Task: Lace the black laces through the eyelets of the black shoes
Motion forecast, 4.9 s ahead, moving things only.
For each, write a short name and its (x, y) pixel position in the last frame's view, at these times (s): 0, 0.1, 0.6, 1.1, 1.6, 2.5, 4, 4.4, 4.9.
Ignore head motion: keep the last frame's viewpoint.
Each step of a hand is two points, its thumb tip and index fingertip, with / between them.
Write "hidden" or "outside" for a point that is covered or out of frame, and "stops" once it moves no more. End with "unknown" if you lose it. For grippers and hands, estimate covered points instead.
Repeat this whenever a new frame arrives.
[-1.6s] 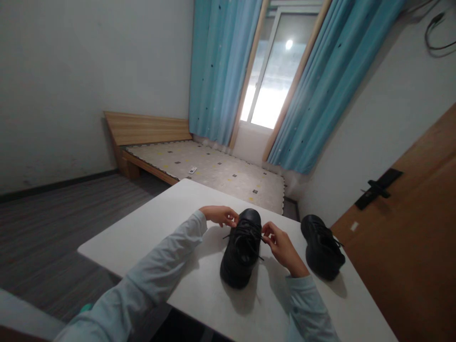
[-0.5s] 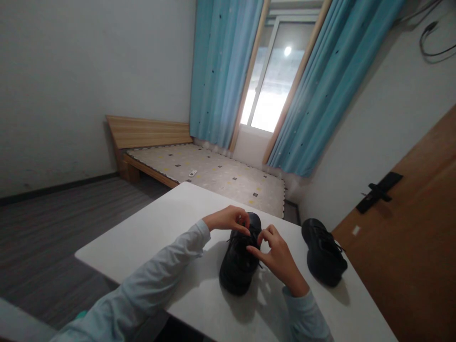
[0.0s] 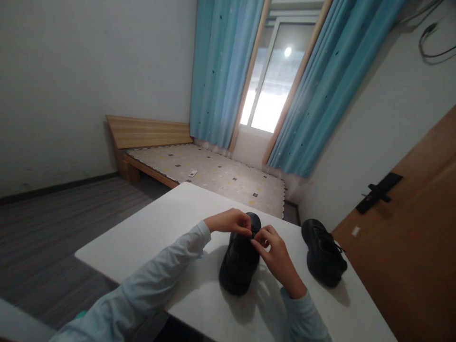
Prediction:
left hand: (252, 236)/(248, 234) (253, 237)/(249, 235) (252, 244)/(256, 232) (254, 242)/(252, 231) (249, 235)/(251, 232) (249, 222)/(247, 224) (245, 203)/(245, 209) (243, 202)/(238, 209) (242, 208)/(235, 214)
right hand: (253, 240)/(254, 244) (256, 236)/(256, 240) (257, 233)/(256, 234) (256, 229)/(256, 233) (258, 230)/(258, 232) (264, 229)/(263, 232) (287, 221)/(283, 237) (285, 224)/(286, 239) (281, 229)/(284, 244)

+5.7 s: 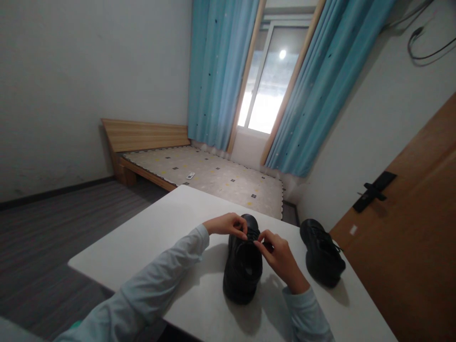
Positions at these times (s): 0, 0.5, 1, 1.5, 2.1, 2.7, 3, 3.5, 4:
black shoelace: (251, 238) (250, 241) (249, 235) (249, 234) (253, 229) stops
left hand: (248, 241)/(244, 236) (249, 238)/(245, 235) (243, 239)/(244, 235) (242, 233)/(245, 233) (247, 227)/(248, 229) (253, 229)/(253, 228) (254, 232)/(253, 231) stops
right hand: (255, 243)/(258, 245) (255, 253)/(263, 264) (257, 236)/(252, 233) (260, 231)/(254, 232) (264, 229)/(254, 228) (265, 229)/(256, 231) (264, 230)/(256, 235) (256, 236)/(251, 239) (257, 236)/(250, 237)

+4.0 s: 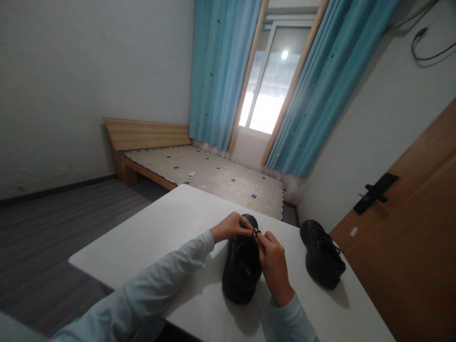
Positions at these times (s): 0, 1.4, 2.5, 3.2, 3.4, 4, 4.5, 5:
left hand: (255, 235)/(254, 233) (246, 235)/(247, 236) (250, 237)/(243, 239) (246, 239)/(238, 239) (244, 240)/(237, 240) (242, 241)/(234, 241) (246, 227)/(238, 234) (244, 223)/(247, 216)
right hand: (257, 237)/(250, 238) (261, 237)/(262, 242) (262, 237)/(266, 248) (262, 242)/(267, 252) (261, 243)/(267, 253) (261, 245)/(267, 255) (264, 232)/(263, 244) (276, 227)/(274, 231)

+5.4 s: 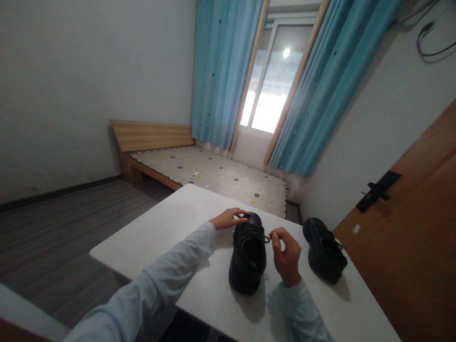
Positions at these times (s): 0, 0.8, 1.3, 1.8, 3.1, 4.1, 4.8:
black shoe: (248, 254) (248, 249) (252, 249) (292, 221) (294, 229) stops
black shoelace: (256, 234) (295, 206) stops
left hand: (247, 221)/(250, 214) (245, 210)/(246, 210) (240, 210)/(241, 211) (237, 211)/(240, 211) (235, 216)/(239, 217) stops
right hand: (274, 235)/(270, 240) (244, 268)/(243, 263) (255, 262)/(253, 258) (289, 227)/(291, 225) (295, 235)/(300, 225) (252, 245)/(244, 246) (297, 229)/(305, 223)

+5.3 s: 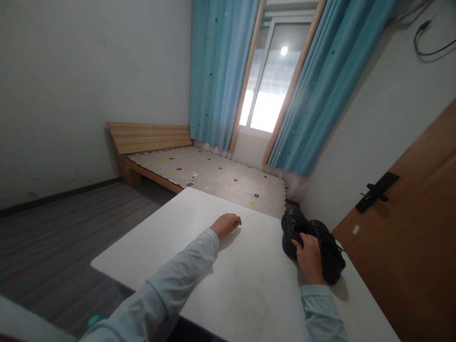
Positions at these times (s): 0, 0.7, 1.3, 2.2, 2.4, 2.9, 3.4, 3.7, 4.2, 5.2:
black shoe: (296, 235) (269, 239) (247, 252) stops
black shoelace: (298, 221) (298, 221) (298, 221) (252, 231) (252, 231) (255, 235) (258, 239) (260, 237) (255, 233) (251, 232)
left hand: (236, 224)/(240, 226) (237, 222)/(241, 224) (246, 216)/(250, 215) (254, 226)/(259, 226) (254, 227)/(259, 226) (250, 219)/(257, 225) (252, 225)/(257, 226) (252, 225)/(257, 226) (255, 242)/(257, 234) (239, 213)/(241, 211)
right hand: (295, 237)/(295, 235) (266, 245)/(266, 248) (240, 269)/(241, 270) (258, 244)/(253, 236) (258, 243)/(252, 237) (273, 237)/(270, 237) (285, 236)/(285, 240) (294, 236)/(294, 233) (258, 249)/(255, 236) (259, 249)/(256, 235)

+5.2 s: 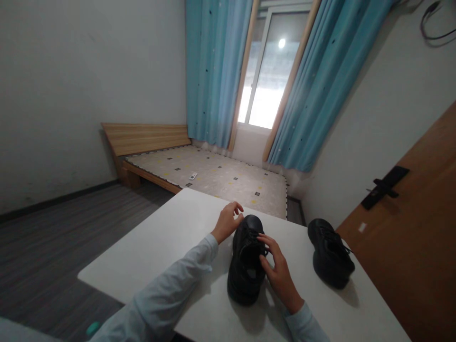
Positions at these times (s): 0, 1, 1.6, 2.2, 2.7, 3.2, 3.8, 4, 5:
left hand: (240, 215)/(242, 212) (253, 244)/(254, 240) (255, 246)/(255, 241) (245, 242)/(249, 241) (256, 246)/(251, 242) (248, 241)/(246, 239) (247, 244)/(251, 237) (245, 244)/(253, 241) (249, 229)/(244, 241)
right hand: (262, 254)/(259, 239) (262, 249)/(261, 238) (263, 250)/(261, 241) (263, 250)/(253, 239) (260, 248)/(254, 239) (261, 248)/(255, 240) (260, 248)/(257, 245) (261, 249)/(258, 247) (272, 241)/(268, 238)

